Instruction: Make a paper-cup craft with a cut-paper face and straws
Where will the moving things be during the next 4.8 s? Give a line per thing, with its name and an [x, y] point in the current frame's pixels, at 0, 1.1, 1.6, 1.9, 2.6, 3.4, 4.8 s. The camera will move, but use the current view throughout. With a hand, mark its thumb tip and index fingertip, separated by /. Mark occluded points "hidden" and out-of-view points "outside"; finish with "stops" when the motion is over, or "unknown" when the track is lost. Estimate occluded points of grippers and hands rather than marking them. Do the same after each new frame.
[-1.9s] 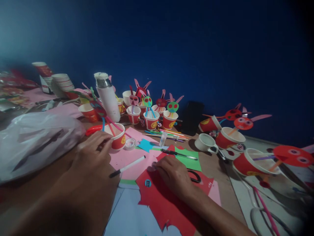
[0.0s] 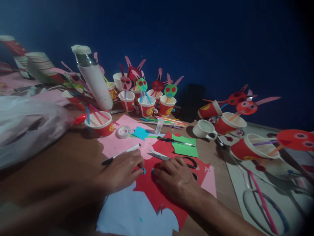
small blue paper circle: [143, 171] [149, 173] [152, 173] [151, 172] [148, 172] stops
left hand: [141, 169]/[140, 171] [148, 173]/[147, 171] [154, 171]/[152, 170] [148, 173]/[148, 172] [141, 171]/[141, 176] [143, 175]/[143, 177] [141, 197]/[147, 179]

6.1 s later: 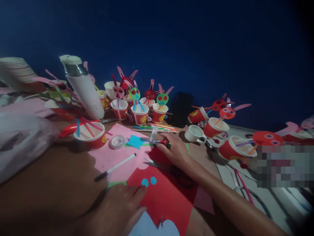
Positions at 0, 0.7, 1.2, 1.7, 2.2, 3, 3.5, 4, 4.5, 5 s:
translucent white glue bottle: [154, 136] [146, 173] [173, 174] [172, 167] [167, 174] [161, 179] [154, 183] [154, 183] [155, 185] [156, 187]
small clear glue cap: [152, 142] [133, 173] [129, 173] hidden hidden [125, 153] stops
right hand: [159, 145]/[159, 136] [150, 181]/[147, 172] [172, 175]/[170, 171] [172, 172]/[170, 166] [169, 182]/[161, 169] [166, 189]/[160, 175] [161, 194]/[162, 192] [163, 196]/[162, 194] [164, 195]/[166, 202] [165, 196]/[166, 204]

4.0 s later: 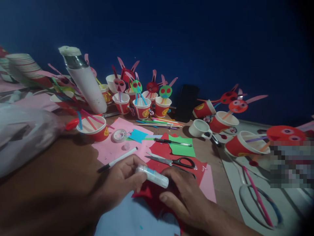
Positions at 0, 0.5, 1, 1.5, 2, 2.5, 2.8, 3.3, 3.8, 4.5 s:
translucent white glue bottle: [154, 176] [155, 179] [155, 181] [155, 181] [154, 181] [156, 182] [163, 190] [170, 168] [164, 174] [160, 174]
left hand: [147, 174]/[144, 172] [147, 177]/[144, 172] [148, 181]/[145, 175] [148, 181]/[146, 175] [147, 180]/[145, 175] [148, 182]/[146, 176] [153, 192]/[154, 176] [149, 197]/[151, 185] [153, 197]/[150, 191] [153, 197]/[149, 194]
right hand: [162, 189]/[162, 188] [163, 189]/[165, 196] [165, 190]/[166, 198] [164, 190]/[166, 197] [164, 191]/[165, 197] [173, 182]/[163, 189] [164, 205]/[161, 183] [166, 172]/[164, 167] [161, 178]/[158, 172] [157, 174]/[156, 173]

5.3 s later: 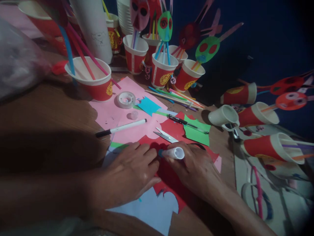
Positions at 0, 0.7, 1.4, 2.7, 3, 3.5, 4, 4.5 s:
translucent white glue bottle: [173, 153] [170, 149] [170, 149] [185, 164] [179, 180] [184, 186] [245, 181] [243, 181]
left hand: [159, 176]/[154, 170] [159, 175]/[153, 172] [159, 178]/[151, 172] [149, 149]/[151, 155] [152, 150]/[154, 156] [150, 153]/[152, 160] [163, 152]/[160, 158] [168, 151]/[162, 155]
right hand: [170, 154]/[169, 154] [165, 150]/[166, 148] [165, 152]/[166, 150] [175, 168]/[174, 160] [170, 182]/[170, 168] [177, 180]/[175, 172] [213, 177]/[223, 161] [212, 175]/[217, 161]

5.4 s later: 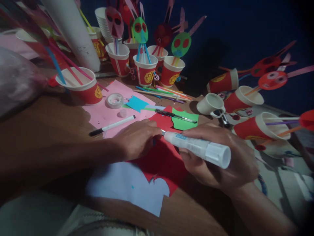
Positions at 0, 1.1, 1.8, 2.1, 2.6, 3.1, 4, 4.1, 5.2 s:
translucent white glue bottle: [197, 147] [194, 146] [193, 145] [191, 145] [188, 145] [189, 147] [184, 141] [168, 141] [148, 145]
left hand: [156, 142]/[155, 146] [157, 141]/[160, 144] [158, 145]/[160, 144] [157, 146]/[158, 146] [153, 146]/[159, 146] [156, 144]/[159, 145] [132, 146]/[139, 145] [131, 152]/[137, 148] [126, 157]/[129, 158]
right hand: [179, 147]/[178, 137] [175, 151]/[179, 138] [174, 150]/[179, 137] [173, 149]/[177, 137] [173, 148]/[175, 139] [174, 151]/[176, 141] [172, 145]/[174, 134] [162, 146]/[162, 137] [145, 148]/[142, 143]

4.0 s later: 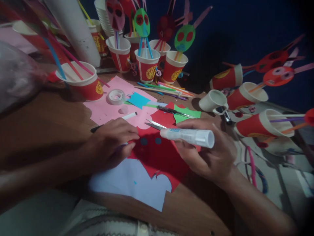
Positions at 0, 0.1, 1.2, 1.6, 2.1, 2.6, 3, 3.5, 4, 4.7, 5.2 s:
small blue paper circle: [144, 142] [144, 142] [144, 142] [144, 142] [144, 142] [144, 142] [144, 142] [144, 142] [144, 142] [137, 140] [135, 144]
translucent white glue bottle: [188, 136] [171, 137] [150, 142] [150, 138] [152, 142] [150, 136] [149, 140] [150, 137] [151, 135] [153, 132] [151, 135]
left hand: [134, 142]/[142, 141] [134, 148]/[139, 144] [128, 153]/[131, 154] [129, 154]/[134, 152] [130, 153]/[132, 153] [130, 153]/[134, 151] [130, 153]/[133, 153] [130, 153]/[135, 151] [129, 151]/[134, 151] [124, 134]/[128, 133] [125, 139]/[130, 140]
right hand: [175, 140]/[178, 129] [165, 142]/[166, 133] [148, 144]/[144, 139] [146, 141]/[147, 137] [147, 146]/[148, 142] [145, 139]/[147, 135] [143, 144]/[146, 139] [145, 141]/[147, 135] [146, 139]/[148, 134] [151, 135]/[151, 129] [148, 139]/[148, 134]

